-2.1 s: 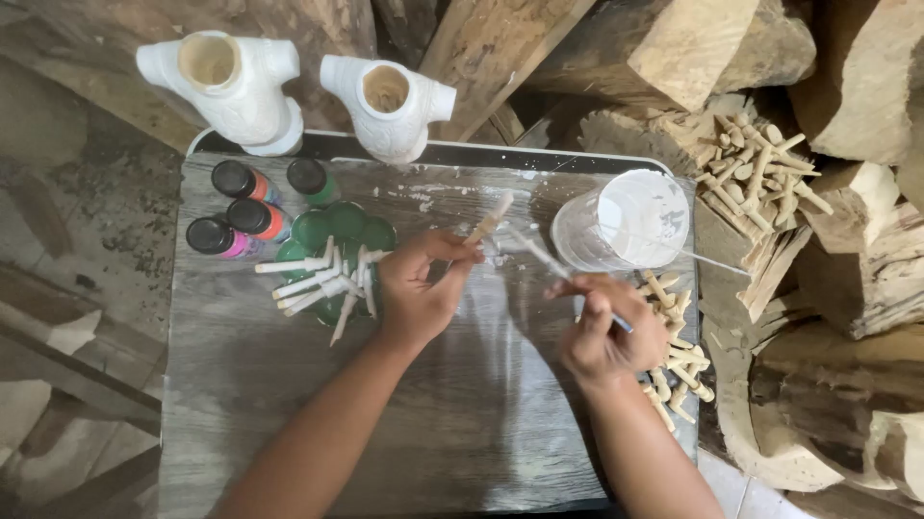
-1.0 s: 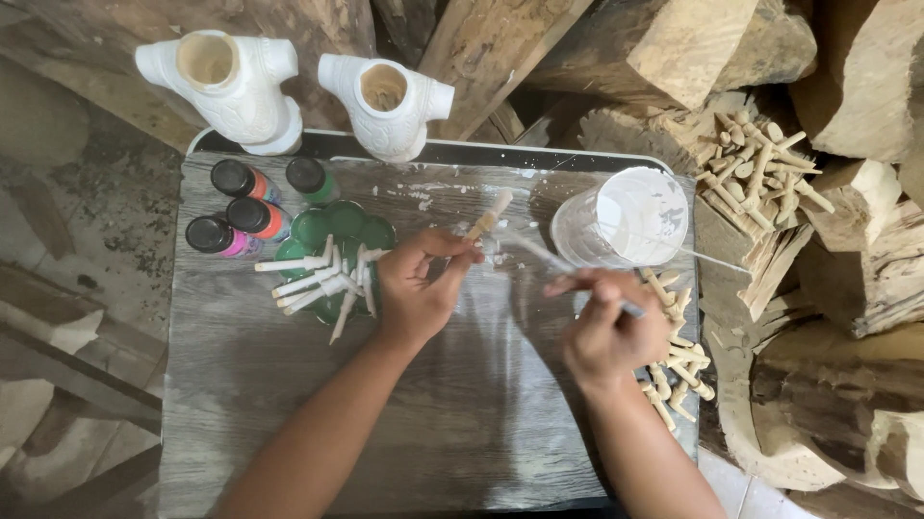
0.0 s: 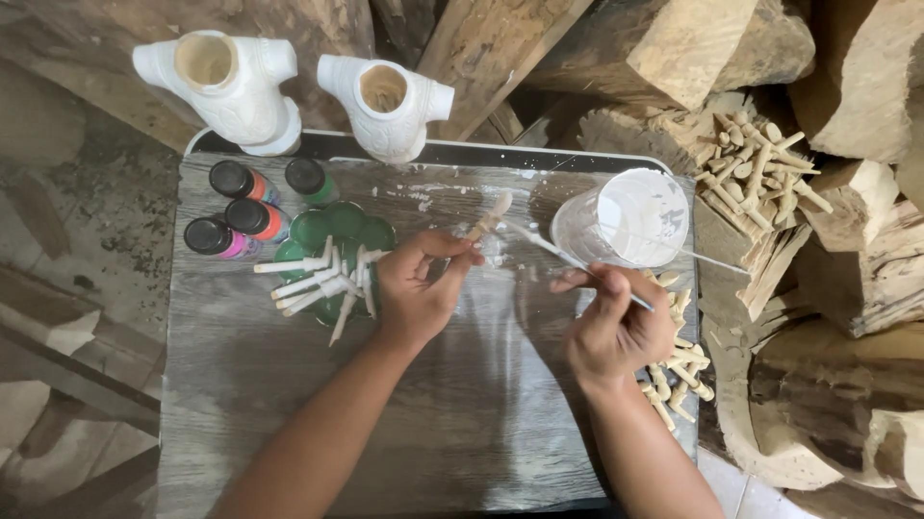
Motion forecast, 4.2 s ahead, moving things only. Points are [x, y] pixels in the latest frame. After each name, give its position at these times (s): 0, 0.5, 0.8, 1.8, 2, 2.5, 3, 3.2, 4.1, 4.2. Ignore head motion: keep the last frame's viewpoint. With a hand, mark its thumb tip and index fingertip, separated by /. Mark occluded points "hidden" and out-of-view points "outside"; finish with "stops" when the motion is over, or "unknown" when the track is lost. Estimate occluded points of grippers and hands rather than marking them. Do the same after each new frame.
right hand: [616, 275]/[593, 275] [620, 274]/[595, 276] [629, 264]/[602, 266] [611, 277]/[587, 282] [619, 280]/[592, 283] [630, 273]/[601, 275] [625, 288]/[599, 285] [641, 272]/[615, 268] [632, 269]/[604, 270] [631, 276]/[607, 276]

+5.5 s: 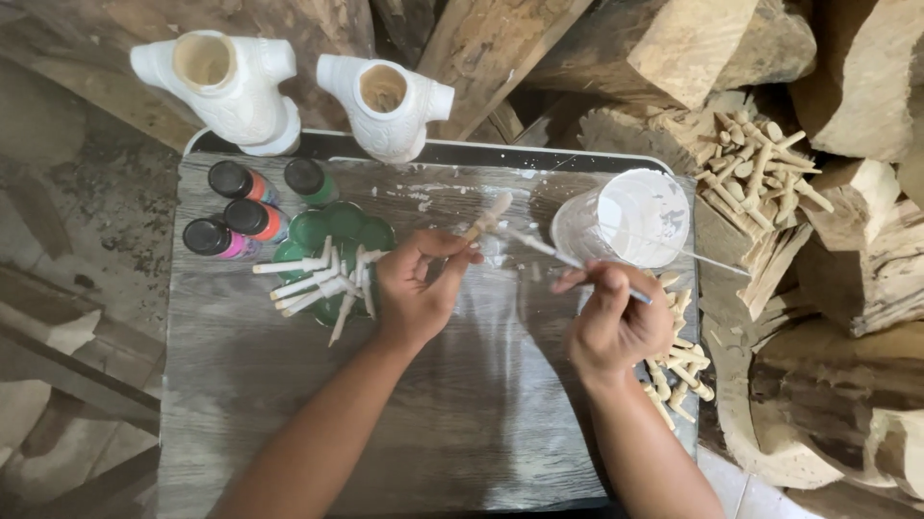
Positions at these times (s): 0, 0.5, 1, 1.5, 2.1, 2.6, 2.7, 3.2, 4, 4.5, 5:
thin paintbrush with blue handle: [577, 265] [577, 272] [588, 260] [574, 270] [652, 276] [646, 234] [642, 231] [662, 235] [709, 243] [735, 240] [620, 258]
left hand: [477, 248]/[468, 243] [476, 249]/[471, 247] [480, 250]/[475, 250] [483, 250]/[477, 252] [481, 255]/[474, 256] [458, 252]/[472, 251] [458, 252]/[474, 251] [455, 253]/[473, 251] [456, 238]/[464, 223] [467, 244]/[468, 231] [476, 247]/[475, 232]
right hand: [620, 278]/[594, 276] [624, 292]/[600, 287] [633, 276]/[605, 272] [610, 283]/[591, 284] [720, 324]/[698, 307] [662, 229]/[645, 230] [650, 224]/[640, 227] [691, 228]/[676, 228] [780, 261]/[742, 259] [825, 265]/[780, 258] [693, 270]/[663, 274]

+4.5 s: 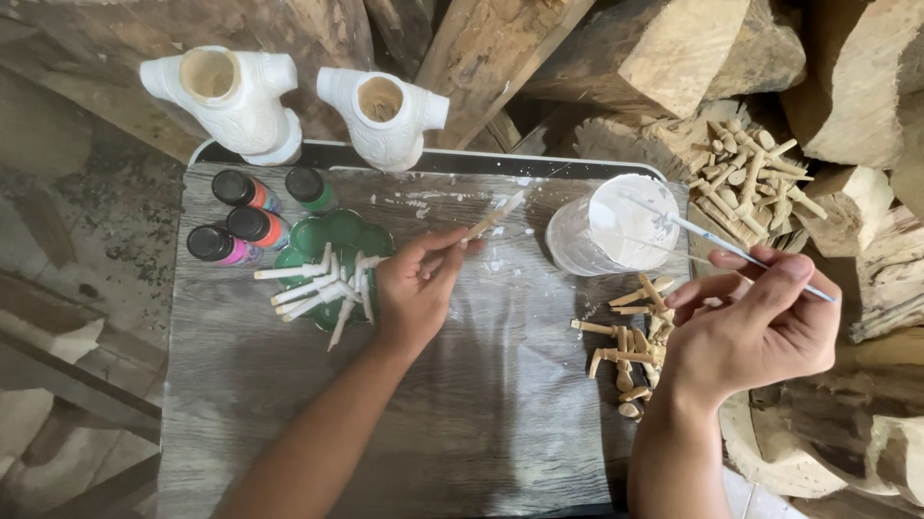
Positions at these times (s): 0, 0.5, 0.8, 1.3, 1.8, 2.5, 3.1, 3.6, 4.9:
thin paintbrush with blue handle: [722, 244] [612, 262] [570, 260] [581, 254] [580, 260] [568, 264] [570, 268] [581, 255] [564, 269]
right hand: [807, 266]/[766, 261] [682, 274]/[654, 278] [615, 265]/[593, 266] [623, 261]/[600, 265] [623, 268]/[600, 272] [609, 271]/[589, 276] [609, 277]/[589, 280] [627, 266]/[601, 265] [595, 278]/[579, 280]

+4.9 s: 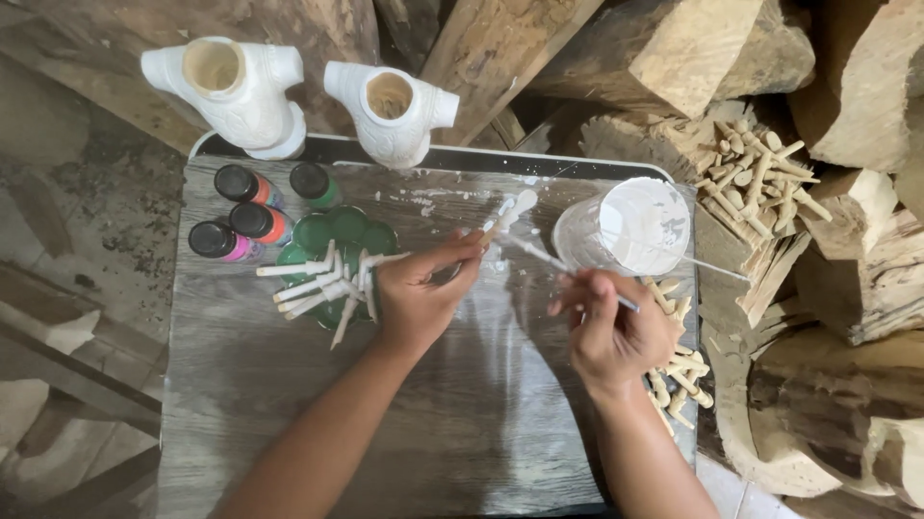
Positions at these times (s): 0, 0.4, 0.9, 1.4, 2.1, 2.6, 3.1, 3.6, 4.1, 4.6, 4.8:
thin paintbrush with blue handle: [572, 271] [582, 263] [571, 275] [588, 259] [592, 262] [570, 274] [587, 264] [574, 268] [586, 272] [579, 267] [571, 282]
right hand: [604, 281]/[587, 282] [619, 275]/[593, 273] [606, 288]/[589, 288] [626, 273]/[602, 270] [633, 273]/[610, 272] [602, 278]/[584, 281] [630, 277]/[604, 276] [605, 279]/[586, 279] [634, 293]/[604, 286] [619, 284]/[596, 283] [613, 304]/[590, 295]

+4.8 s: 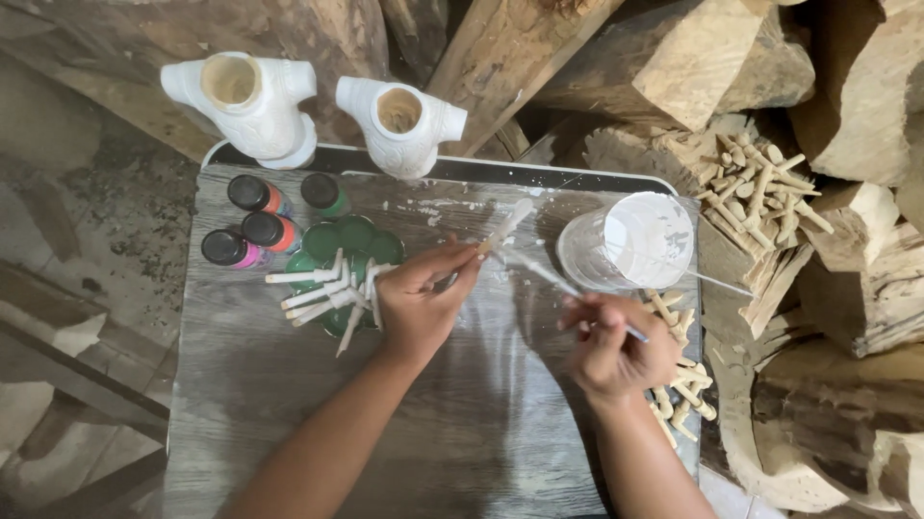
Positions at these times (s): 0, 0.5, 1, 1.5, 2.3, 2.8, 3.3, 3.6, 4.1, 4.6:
thin paintbrush with blue handle: [573, 293] [579, 278] [574, 284] [579, 269] [577, 278] [591, 274] [596, 263] [584, 273] stops
right hand: [614, 315]/[591, 306] [618, 298]/[597, 290] [628, 302]/[599, 297] [626, 283]/[599, 278] [618, 289]/[593, 289] [639, 291]/[611, 286] [646, 283]/[616, 276] [634, 285]/[608, 282] stops

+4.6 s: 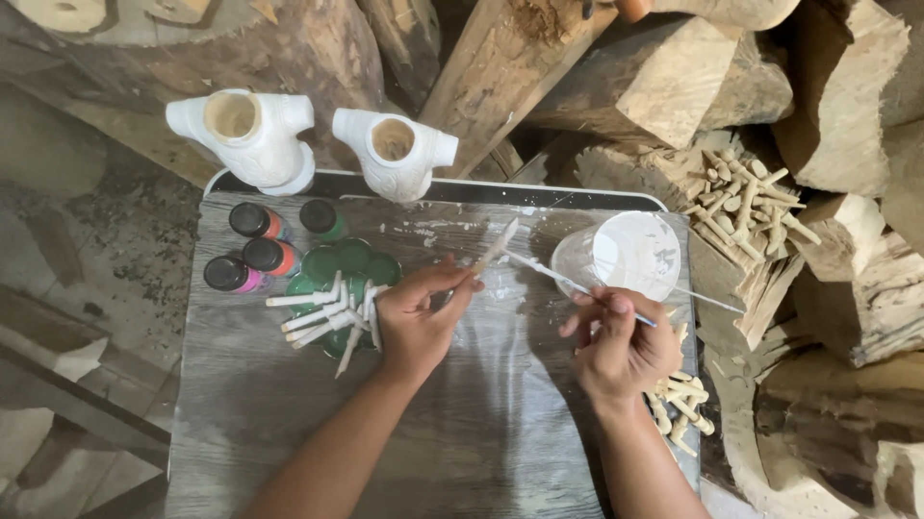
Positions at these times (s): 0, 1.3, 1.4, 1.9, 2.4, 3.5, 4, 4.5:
thin paintbrush with blue handle: [580, 288] [582, 294] [594, 302] [580, 305] [578, 302] [575, 308] [572, 307] [570, 315]
right hand: [627, 301]/[602, 301] [631, 319]/[605, 313] [640, 321]/[610, 315] [616, 319]/[594, 317] [610, 319]/[590, 315] [614, 329]/[590, 321] [607, 320]/[587, 317] [605, 328]/[586, 325]

